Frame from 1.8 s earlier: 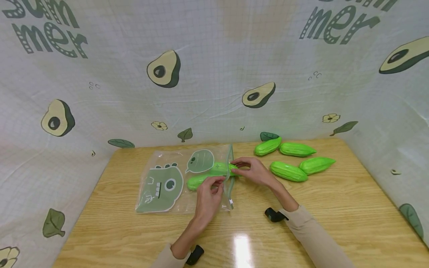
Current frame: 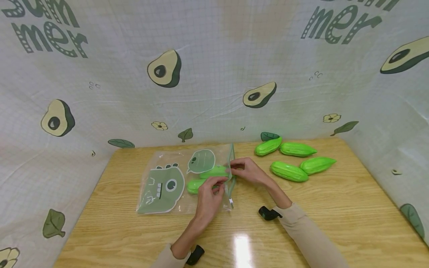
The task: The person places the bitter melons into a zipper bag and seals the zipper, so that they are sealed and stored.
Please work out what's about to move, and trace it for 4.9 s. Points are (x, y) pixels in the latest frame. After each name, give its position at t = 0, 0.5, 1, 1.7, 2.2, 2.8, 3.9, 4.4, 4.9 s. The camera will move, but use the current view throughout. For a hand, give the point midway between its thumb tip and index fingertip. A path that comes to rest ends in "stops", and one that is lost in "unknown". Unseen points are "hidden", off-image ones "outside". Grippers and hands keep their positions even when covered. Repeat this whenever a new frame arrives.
right hand: (228, 170) (227, 171) (224, 172) (228, 172) (233, 171) (240, 172) (257, 170) (267, 170) (277, 169)

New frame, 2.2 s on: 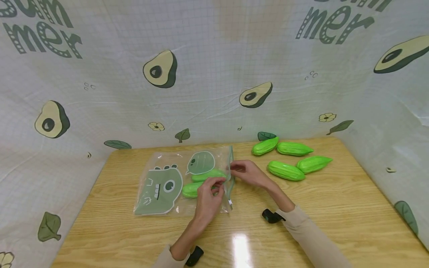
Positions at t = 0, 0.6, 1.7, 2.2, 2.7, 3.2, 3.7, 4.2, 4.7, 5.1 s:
right hand: (230, 171) (237, 172) (254, 170) (264, 170) (274, 169) (283, 170) (291, 173) stops

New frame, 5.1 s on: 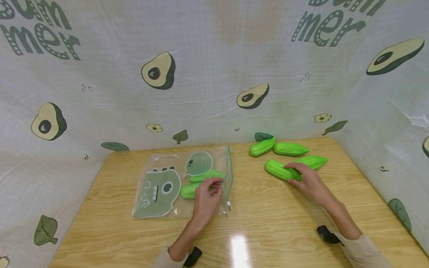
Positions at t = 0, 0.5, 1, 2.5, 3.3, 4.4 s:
green bitter melon: (283, 170) (281, 172) (279, 167) (259, 163) (246, 163) (235, 166)
right hand: (289, 175) (288, 175) (286, 171) (269, 166) (255, 166) (242, 168)

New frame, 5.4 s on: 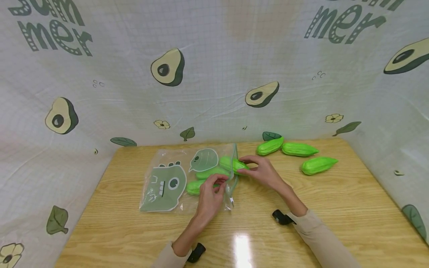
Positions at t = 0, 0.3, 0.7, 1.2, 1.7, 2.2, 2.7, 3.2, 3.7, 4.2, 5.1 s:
green bitter melon: (234, 165) (231, 165) (228, 166) (226, 168) (224, 168) (221, 168) (219, 170) (216, 172) (213, 173) stops
right hand: (240, 167) (238, 169) (237, 170) (236, 170) (235, 171) (233, 172) (232, 172) (231, 173) (230, 175) (229, 176) (233, 175)

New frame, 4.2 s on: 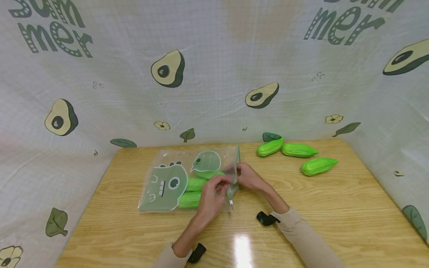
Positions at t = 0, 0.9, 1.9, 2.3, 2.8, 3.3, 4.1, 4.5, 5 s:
right hand: (229, 177) (234, 176) (248, 167) (255, 161) (258, 155) (258, 153) (259, 155) stops

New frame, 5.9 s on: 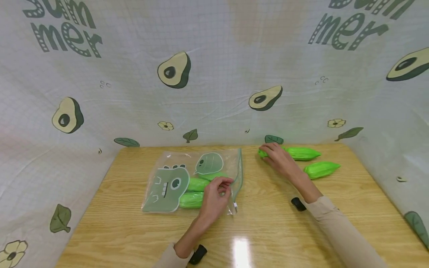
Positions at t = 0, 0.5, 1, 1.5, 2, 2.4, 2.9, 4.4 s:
green bitter melon: (270, 152) (269, 151) (266, 150) (264, 151) (263, 153) (262, 154) (261, 156) (243, 164)
right hand: (264, 155) (265, 154) (266, 151) (269, 150) (272, 151) (274, 152) (277, 153) (258, 162)

